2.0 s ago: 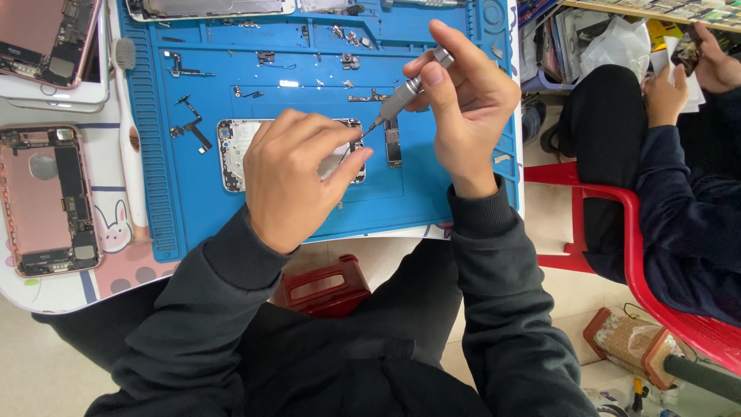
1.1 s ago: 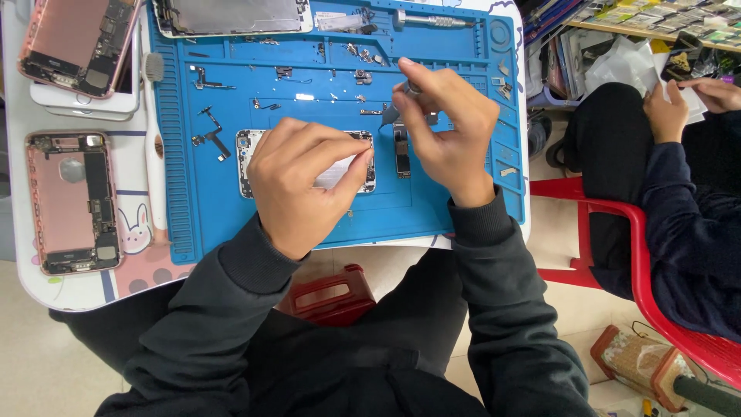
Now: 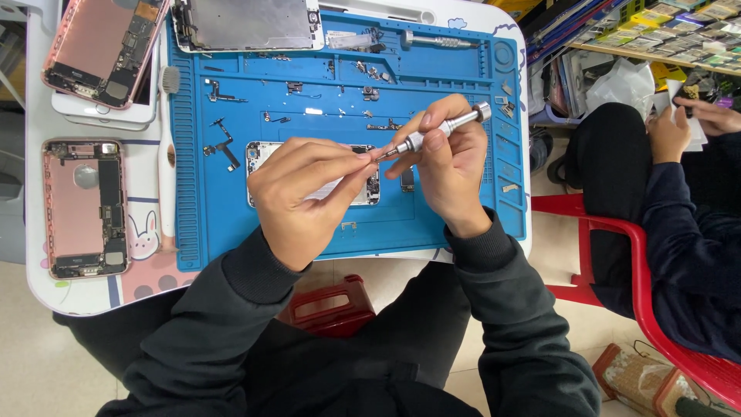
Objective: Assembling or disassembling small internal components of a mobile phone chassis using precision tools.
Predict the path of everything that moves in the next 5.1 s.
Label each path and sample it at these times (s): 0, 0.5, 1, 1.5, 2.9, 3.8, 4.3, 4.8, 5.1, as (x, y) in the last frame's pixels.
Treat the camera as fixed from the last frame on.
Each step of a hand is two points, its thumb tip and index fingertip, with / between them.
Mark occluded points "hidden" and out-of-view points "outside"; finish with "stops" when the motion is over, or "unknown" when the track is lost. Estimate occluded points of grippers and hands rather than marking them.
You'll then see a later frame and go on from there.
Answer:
silver precision screwdriver with thick grip: (433, 131) (431, 133) (430, 134) (429, 133) (447, 123) (408, 127) (404, 130) (402, 127) (397, 126)
left hand: (369, 171)/(367, 158) (370, 171)/(365, 157) (368, 170)/(363, 157) (368, 170)/(364, 156) (375, 172)/(372, 153) (383, 185)/(372, 164) stops
right hand: (429, 136)/(426, 125) (423, 142)/(422, 127) (422, 142)/(422, 126) (422, 142)/(422, 125) (440, 123)/(438, 114) (386, 127)/(389, 129) (382, 130)/(386, 132) (369, 138)/(383, 98) (379, 127)/(391, 88)

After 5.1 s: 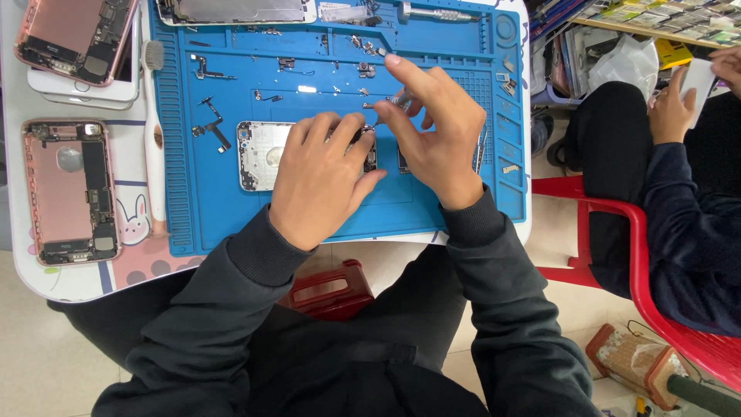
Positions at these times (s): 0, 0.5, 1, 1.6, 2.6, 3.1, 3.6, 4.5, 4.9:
left hand: (382, 167)/(367, 132) (382, 168)/(367, 132) (381, 166)/(367, 134) (380, 166)/(367, 133) (381, 167)/(368, 133) (382, 169)/(368, 134) (380, 169)/(368, 136) (380, 177)/(364, 147) (378, 173)/(363, 148)
right hand: (378, 102)/(391, 58) (384, 101)/(385, 58) (385, 97)/(377, 58) (382, 99)/(378, 62) (386, 98)/(381, 63) (371, 120)/(387, 57) (378, 117)/(402, 51) (377, 124)/(406, 60) (370, 127)/(394, 70)

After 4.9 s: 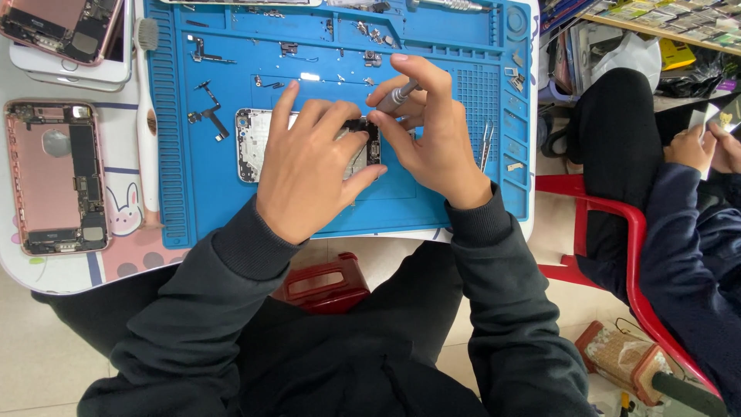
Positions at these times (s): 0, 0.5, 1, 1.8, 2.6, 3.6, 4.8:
silver precision screwdriver with thick grip: (395, 98) (388, 103) (383, 102) (379, 103) (378, 105) (379, 103) (571, 4)
left hand: (379, 165)/(364, 139) (379, 167)/(364, 139) (380, 165)/(362, 141) (380, 165)/(362, 144) (379, 165)/(361, 143) (375, 160)/(361, 141) (382, 165)/(360, 122)
right hand: (372, 117)/(401, 58) (373, 118)/(391, 66) (384, 103)/(382, 59) (382, 95)/(374, 63) (370, 101)/(372, 70) (382, 95)/(375, 70) outside

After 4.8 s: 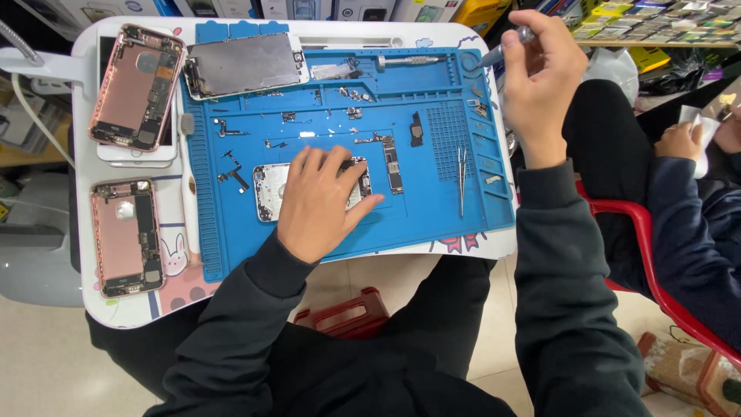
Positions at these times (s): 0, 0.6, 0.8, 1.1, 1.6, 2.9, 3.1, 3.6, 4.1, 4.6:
silver precision screwdriver with thick grip: (500, 51) (431, 44) (422, 57) (400, 79) (419, 83) stops
curved metal tweezers: (461, 180) (461, 180) (461, 180) (461, 180) (461, 180) (460, 176) (457, 178) (456, 177) (459, 171) (399, 131)
left hand: (381, 194)/(360, 164) (377, 193)/(358, 163) (377, 191)/(359, 163) (376, 192)/(359, 165) (378, 192)/(361, 167) (381, 197)/(362, 171) (380, 196)/(362, 171) (381, 194)/(362, 170) (374, 187)/(367, 167) (353, 168)/(353, 162)
right hand: (505, 33)/(508, 18) (438, 44)/(432, 34) (426, 56)/(421, 46) (406, 76)/(401, 66) (469, 136)/(458, 131) (447, 179)/(444, 178) (442, 181)/(440, 180) (441, 182)/(439, 181) (441, 173)/(437, 174) (386, 143)/(382, 147)

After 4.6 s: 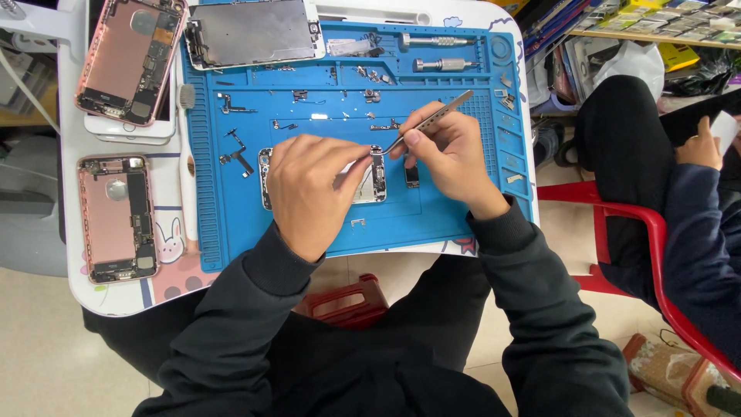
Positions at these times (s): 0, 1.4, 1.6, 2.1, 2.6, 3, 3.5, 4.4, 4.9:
curved metal tweezers: (428, 120) (431, 177) (429, 177) (425, 178) (431, 170) (450, 137) (427, 142) (423, 144) (464, 150)
left hand: (369, 157)/(370, 151) (365, 153)/(366, 151) (363, 152)/(365, 150) (365, 154)/(367, 151) (367, 157)/(370, 152) (373, 170)/(368, 161) stops
right hand: (407, 132)/(402, 135) (397, 163)/(398, 170) (395, 163)/(396, 172) (393, 164)/(394, 172) (397, 159)/(399, 161) (422, 137)/(423, 134) (405, 145)/(400, 142) (403, 144)/(399, 143) (441, 138)/(436, 133)

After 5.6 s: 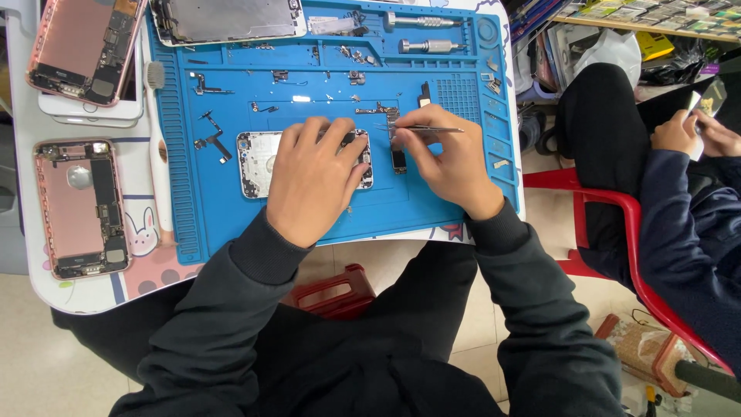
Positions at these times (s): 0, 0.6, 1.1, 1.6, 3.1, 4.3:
curved metal tweezers: (425, 129) (412, 133) (413, 134) (424, 127) (426, 151) (425, 155)
left hand: (364, 162)/(363, 146) (365, 164)/(363, 146) (365, 164)/(364, 146) (363, 160)/(361, 150) (355, 144)/(362, 144) (356, 144)/(361, 143)
right hand: (400, 128)/(396, 125) (392, 132)/(387, 131) (392, 133)/(386, 133) (402, 130)/(396, 132) (395, 148)/(394, 151) (393, 151)/(390, 152)

